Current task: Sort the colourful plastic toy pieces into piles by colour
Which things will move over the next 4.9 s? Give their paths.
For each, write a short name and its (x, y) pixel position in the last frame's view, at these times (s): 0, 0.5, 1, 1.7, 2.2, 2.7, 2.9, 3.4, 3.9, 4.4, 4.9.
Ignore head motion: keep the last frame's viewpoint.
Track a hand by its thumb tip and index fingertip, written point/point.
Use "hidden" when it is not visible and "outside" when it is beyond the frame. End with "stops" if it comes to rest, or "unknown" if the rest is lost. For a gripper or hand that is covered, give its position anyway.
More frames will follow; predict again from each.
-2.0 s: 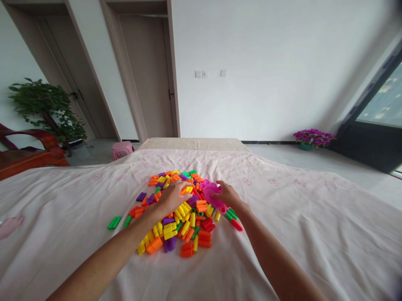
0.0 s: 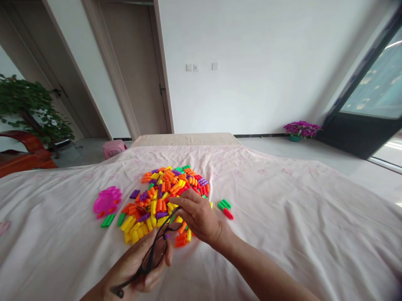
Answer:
black eyeglasses: (163, 236) (60, 218) (62, 219) stops
green toy piece: (224, 205) (222, 203) (213, 191) (227, 183) (228, 177) (219, 174) (218, 170) stops
red toy piece: (228, 214) (227, 216) (207, 198) hidden hidden hidden hidden hidden hidden hidden hidden
purple toy piece: hidden hidden hidden (203, 182) (203, 182) (203, 182) (204, 181) (220, 176) (245, 179) stops
purple toy piece: hidden hidden hidden hidden hidden hidden hidden hidden (188, 198) (188, 197) (196, 184)
left hand: (162, 230)/(175, 242) (73, 214)/(65, 218) (98, 199)/(93, 189) (182, 190)/(183, 184) (131, 194)/(132, 190) (143, 191)/(146, 188) stops
right hand: (175, 211)/(166, 202) (220, 208)/(221, 196) (209, 192)/(209, 188) (224, 181)/(225, 180) (230, 183)/(230, 173) (221, 176)/(219, 171) (206, 183)/(202, 175) (217, 178)/(220, 173) (241, 178)/(248, 174) (189, 199)/(187, 188) (196, 185)/(195, 180)

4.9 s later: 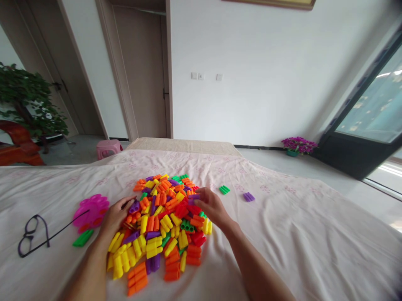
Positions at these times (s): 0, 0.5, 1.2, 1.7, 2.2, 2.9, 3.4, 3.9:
purple toy piece: (194, 198) (244, 198) (247, 196) stops
orange toy piece: (197, 222) (197, 222) (197, 222) (198, 221) (234, 212) (237, 210) stops
green toy piece: hidden hidden hidden hidden (201, 217) (202, 217) (222, 194) (222, 192)
right hand: (195, 201)/(195, 195) (247, 193)/(247, 194) (232, 191)/(230, 191) (198, 231)/(195, 217) (236, 208)/(236, 209) (208, 221)/(205, 216) (227, 194)/(226, 191) (227, 200)/(221, 197)

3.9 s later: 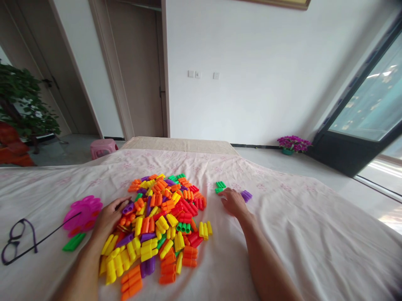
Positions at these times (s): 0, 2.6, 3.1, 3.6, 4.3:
purple toy piece: (247, 197) (246, 196) (254, 195) stops
purple toy piece: (246, 194) (246, 193) (254, 193) stops
red toy piece: (200, 203) (200, 203) (200, 203) (233, 194) (234, 193)
right hand: (224, 199)/(218, 196) (245, 195)/(245, 188) (251, 193)/(252, 187) (233, 195)/(234, 191) (199, 202)/(197, 200)

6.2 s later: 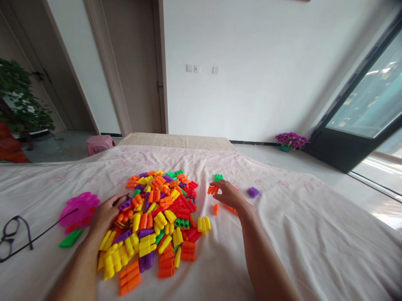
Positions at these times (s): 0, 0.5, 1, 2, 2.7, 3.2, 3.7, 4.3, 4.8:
orange toy piece: (213, 190) (220, 204) (223, 206) stops
yellow toy piece: (202, 225) (202, 225) (201, 225) (233, 179) stops
yellow toy piece: hidden hidden hidden (175, 194) (176, 194) (225, 173) (236, 175) stops
right hand: (217, 197)/(210, 186) (219, 214)/(214, 208) (204, 236)/(198, 222) (238, 177)/(236, 175) (178, 197)/(169, 194) (227, 175)/(225, 172) (238, 179)/(237, 175) (221, 184)/(217, 182) (190, 189)/(190, 192)

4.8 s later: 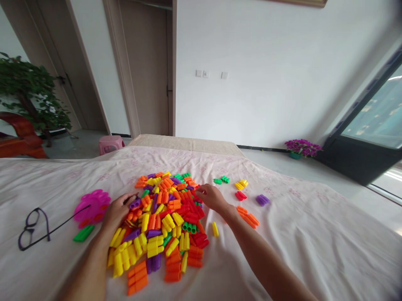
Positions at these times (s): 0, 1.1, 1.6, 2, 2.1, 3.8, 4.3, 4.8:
orange toy piece: hidden (180, 190) (219, 179) (237, 185) (237, 187) (238, 210) stops
left hand: (136, 198)/(138, 195) (166, 200)/(165, 200) (126, 193)/(129, 190) (134, 198)/(136, 195) (134, 198)/(136, 195) (134, 198)/(136, 196) (134, 198)/(136, 195) (147, 192)/(149, 188)
right hand: (198, 193)/(197, 196) (177, 187)/(182, 187) (219, 179)/(219, 177) (240, 184)/(239, 181) (241, 187)/(238, 184) (238, 184)/(235, 187) (199, 218)/(198, 213) (196, 211)/(199, 213)

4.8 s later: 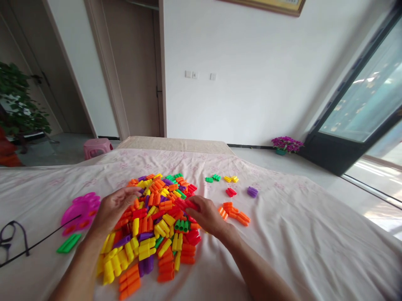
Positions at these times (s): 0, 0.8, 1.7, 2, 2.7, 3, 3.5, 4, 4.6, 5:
red toy piece: (192, 204) (225, 192) (226, 194) (226, 194) (226, 194) (226, 194) (226, 194) (226, 194) (226, 194) hidden
red toy piece: hidden (170, 202) (217, 191) (222, 192) (217, 199) (217, 199) (217, 199) (217, 199) (217, 199) hidden
red toy piece: hidden hidden hidden (194, 218) (195, 216) (196, 215) (213, 196) (217, 197) (223, 197) hidden
red toy piece: hidden hidden hidden hidden hidden (194, 199) (194, 199) (194, 199) (194, 201) (210, 194)
left hand: (138, 194)/(140, 190) (168, 202)/(172, 197) (135, 191)/(136, 187) (119, 202)/(120, 199) (123, 202)/(124, 200) stops
right hand: (188, 209)/(190, 210) (231, 190)/(227, 185) (224, 192)/(221, 191) (230, 191)/(228, 187) (194, 221)/(192, 209) (198, 216)/(196, 213) (213, 197)/(212, 196) (223, 191)/(218, 188) (196, 205)/(191, 199) (212, 197)/(208, 189)

